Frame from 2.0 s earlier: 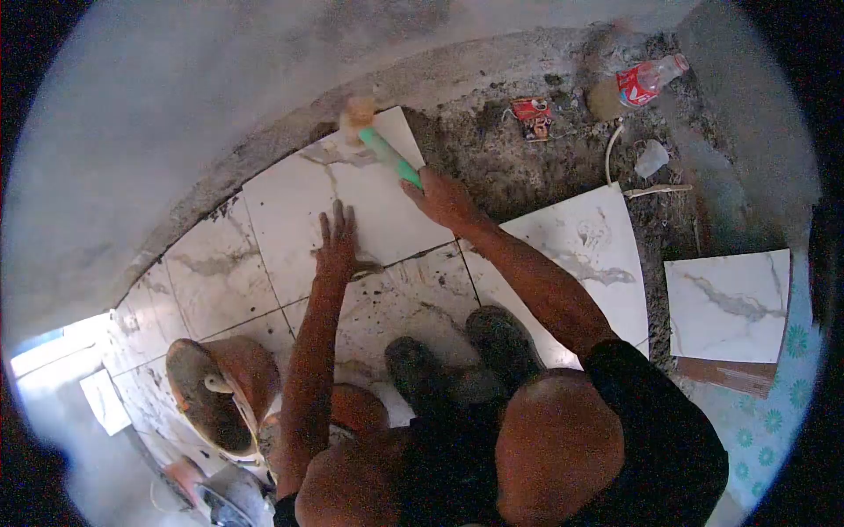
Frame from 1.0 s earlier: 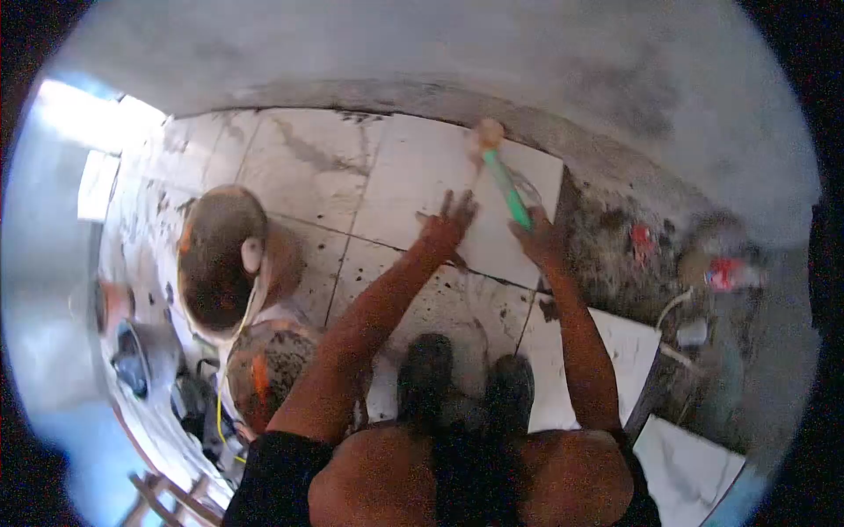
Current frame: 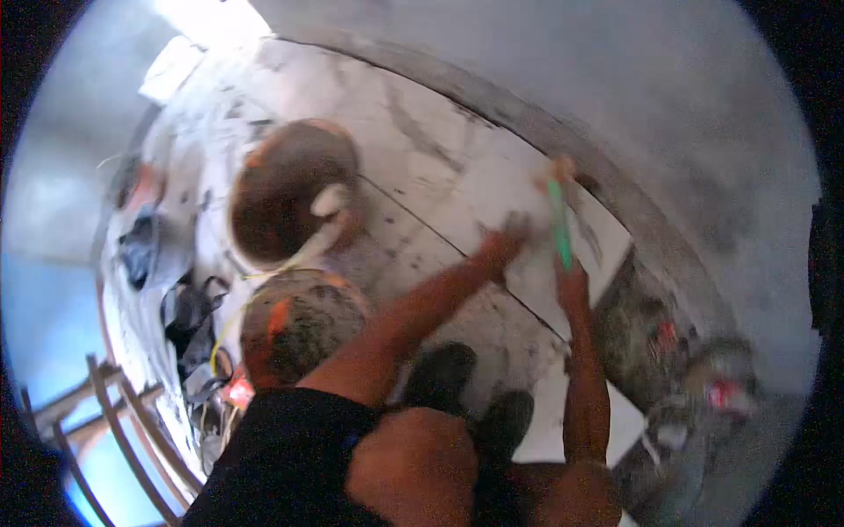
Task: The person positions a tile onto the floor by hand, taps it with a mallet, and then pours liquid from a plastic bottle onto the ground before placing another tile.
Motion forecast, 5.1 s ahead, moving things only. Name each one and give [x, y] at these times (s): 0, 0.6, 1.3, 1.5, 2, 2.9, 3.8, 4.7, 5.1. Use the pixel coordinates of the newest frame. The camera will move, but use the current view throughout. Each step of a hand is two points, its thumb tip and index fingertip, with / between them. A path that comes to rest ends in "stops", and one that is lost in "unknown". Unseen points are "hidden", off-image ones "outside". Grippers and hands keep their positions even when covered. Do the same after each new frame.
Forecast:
rubber mallet with green handle: [558, 207] [558, 185] [586, 238] [591, 275] [571, 305] [579, 288] [590, 280] hidden hidden
left hand: [505, 288]/[533, 227] [501, 290]/[531, 229] [500, 289]/[530, 227] [500, 290]/[532, 227] [496, 289]/[531, 231] [514, 250]/[506, 214] [542, 301]/[509, 252] [517, 290]/[497, 236] unknown
right hand: [557, 257]/[562, 257] [551, 246]/[560, 256] [573, 291]/[581, 296] [571, 330]/[576, 334] [556, 361]/[563, 365] [552, 332]/[548, 319] [550, 308]/[552, 293] [592, 315]/[601, 298] [597, 315]/[609, 298]

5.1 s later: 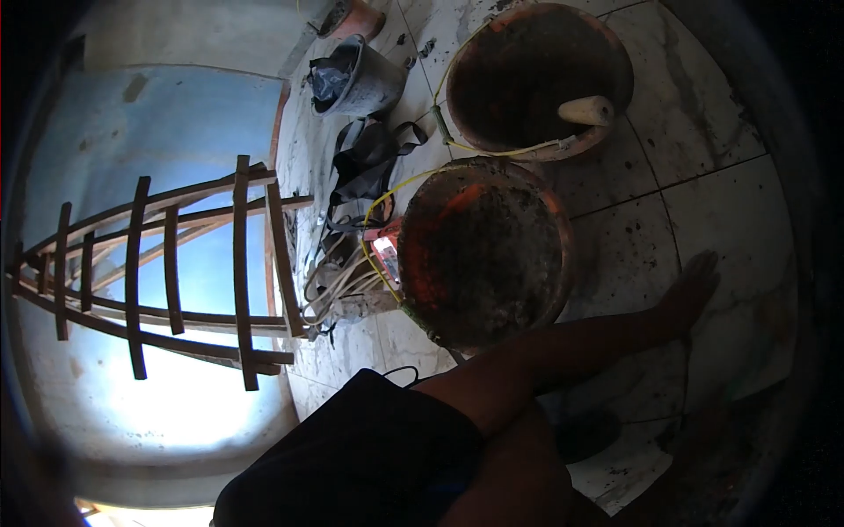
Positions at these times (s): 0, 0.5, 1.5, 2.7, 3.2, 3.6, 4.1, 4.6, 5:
rubber mallet with green handle: hidden [780, 375] [760, 365] [740, 372] [734, 352] [749, 332] [767, 317] [733, 341] [731, 359]
right hand: [717, 410]/[735, 406] [732, 397]/[724, 410] [722, 399]/[720, 404] [691, 413]/[697, 402] [690, 395]/[691, 401] [712, 375]/[712, 381] [719, 357]/[733, 360] [691, 384]/[704, 389] [690, 393]/[692, 402]

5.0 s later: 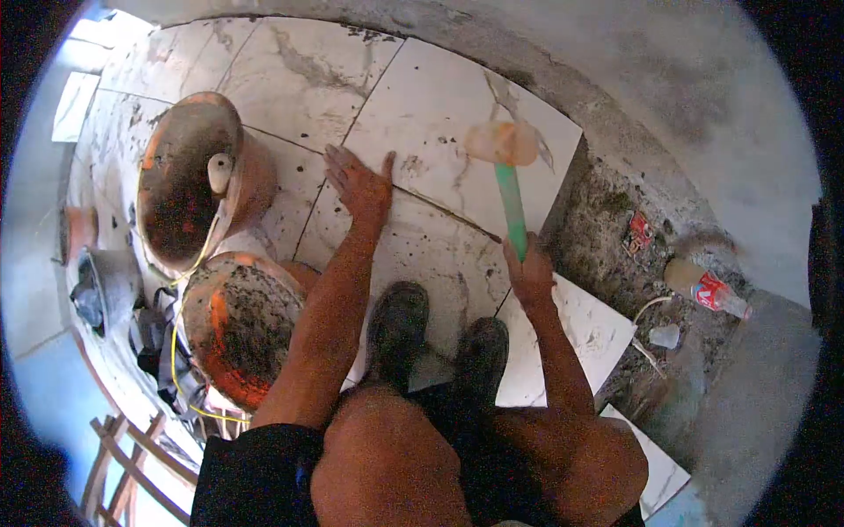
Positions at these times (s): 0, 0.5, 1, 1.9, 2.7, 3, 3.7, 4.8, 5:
rubber mallet with green handle: [508, 184] [502, 187] [546, 158] [480, 99] [510, 157] [518, 177] [489, 182] [481, 221] [498, 198]
left hand: [392, 157]/[340, 149] [392, 136]/[348, 126] [385, 138]/[342, 125] unknown
right hand: [505, 240]/[519, 241] [499, 253]/[515, 250] [536, 216]/[542, 227] [474, 155]/[484, 169] [505, 219]/[516, 225] [505, 241]/[519, 241] [493, 244]/[509, 245] [501, 264]/[519, 252] [512, 259]/[532, 252]

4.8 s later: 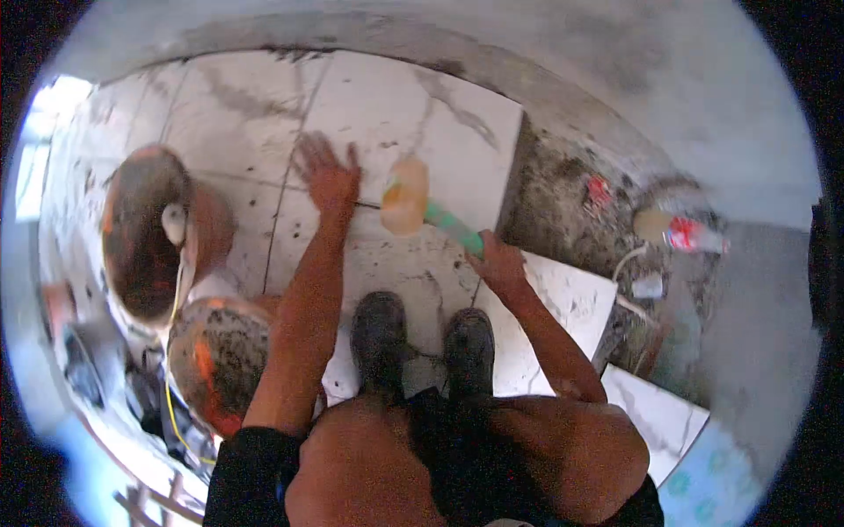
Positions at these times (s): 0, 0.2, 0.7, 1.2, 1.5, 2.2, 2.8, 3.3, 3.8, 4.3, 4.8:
rubber mallet with green handle: [437, 216] [449, 191] [503, 176] [469, 155] [470, 160] [469, 208] [483, 223] [492, 212] [507, 135] [491, 117] [479, 116]
left hand: [352, 147]/[316, 134] [359, 150]/[321, 135] [411, 161]/[390, 134] [411, 161]/[390, 134] [409, 159]/[387, 132] [408, 160]/[383, 136] [407, 157]/[383, 131] [406, 155]/[385, 131] [436, 164]/[424, 136] unknown
right hand: [465, 254]/[481, 238] [475, 247]/[494, 236] [507, 222]/[522, 226] [482, 209]/[500, 205] [472, 212]/[491, 206] [480, 267]/[497, 256] [494, 268]/[511, 262] [499, 263]/[516, 259] [506, 191]/[520, 198] [495, 169]/[507, 172] [487, 167]/[504, 169]

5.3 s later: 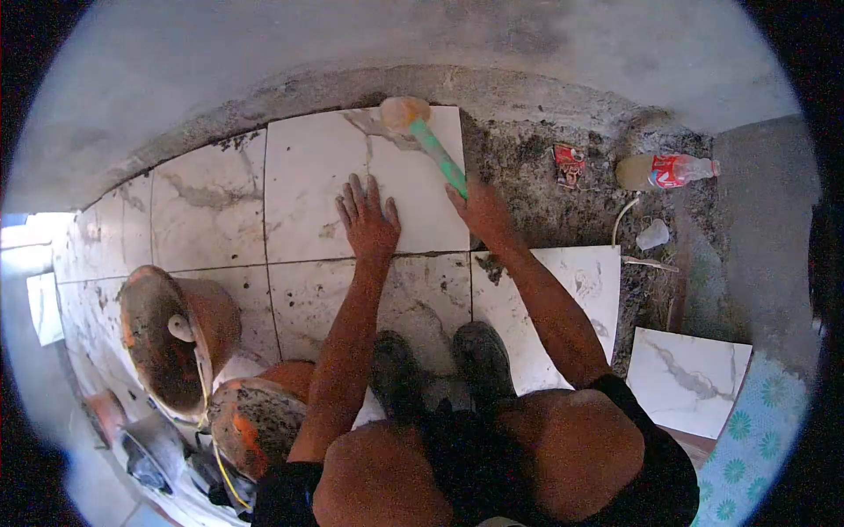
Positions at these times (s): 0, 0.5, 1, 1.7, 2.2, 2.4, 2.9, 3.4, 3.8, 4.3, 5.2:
rubber mallet with green handle: [426, 140] [417, 141] [426, 141] [409, 147] [429, 162] [426, 172] [388, 187] [391, 165] [370, 147] [357, 145] [466, 151]
right hand: [447, 192]/[469, 186] [440, 192]/[459, 185] [444, 190]/[464, 185] [437, 209]/[457, 200] [450, 221]/[468, 208] [449, 226]/[466, 217] [421, 239]/[441, 229] [416, 221]/[433, 209] [394, 202]/[410, 199] [377, 205]/[397, 199] [431, 199]/[423, 208]

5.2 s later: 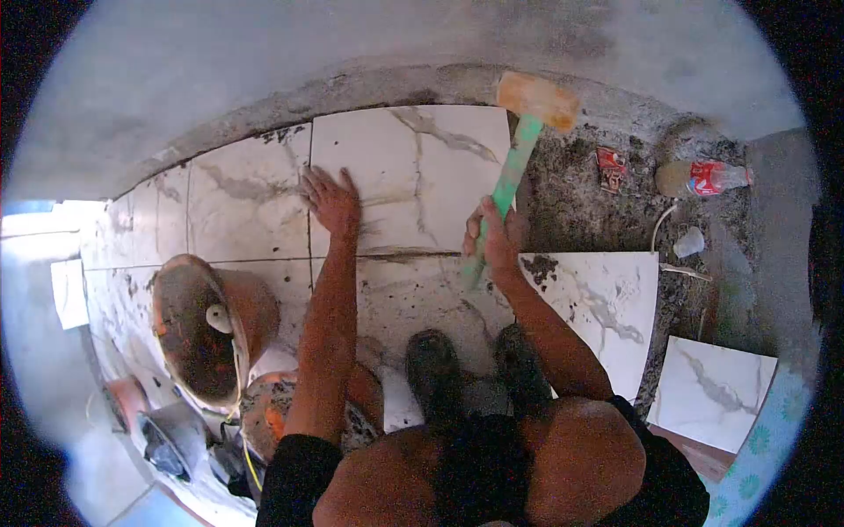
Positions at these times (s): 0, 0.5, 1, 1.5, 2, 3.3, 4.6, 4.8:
rubber mallet with green handle: [520, 152] [438, 156] [426, 148] [461, 155] [458, 164] [446, 153] [414, 188] [411, 185]
left hand: [342, 172]/[313, 166] [346, 173]/[313, 167] [344, 172]/[313, 168] [346, 172]/[313, 169] [340, 172]/[307, 170] [349, 171]/[312, 165] [354, 199]/[319, 196] [338, 204]/[307, 200]
right hand: [485, 198]/[476, 207] [444, 203]/[452, 212] [443, 198]/[458, 191] [465, 203]/[480, 205] [437, 202]/[441, 222] [449, 193]/[445, 219] [440, 231]/[461, 218] [433, 237]/[452, 222]

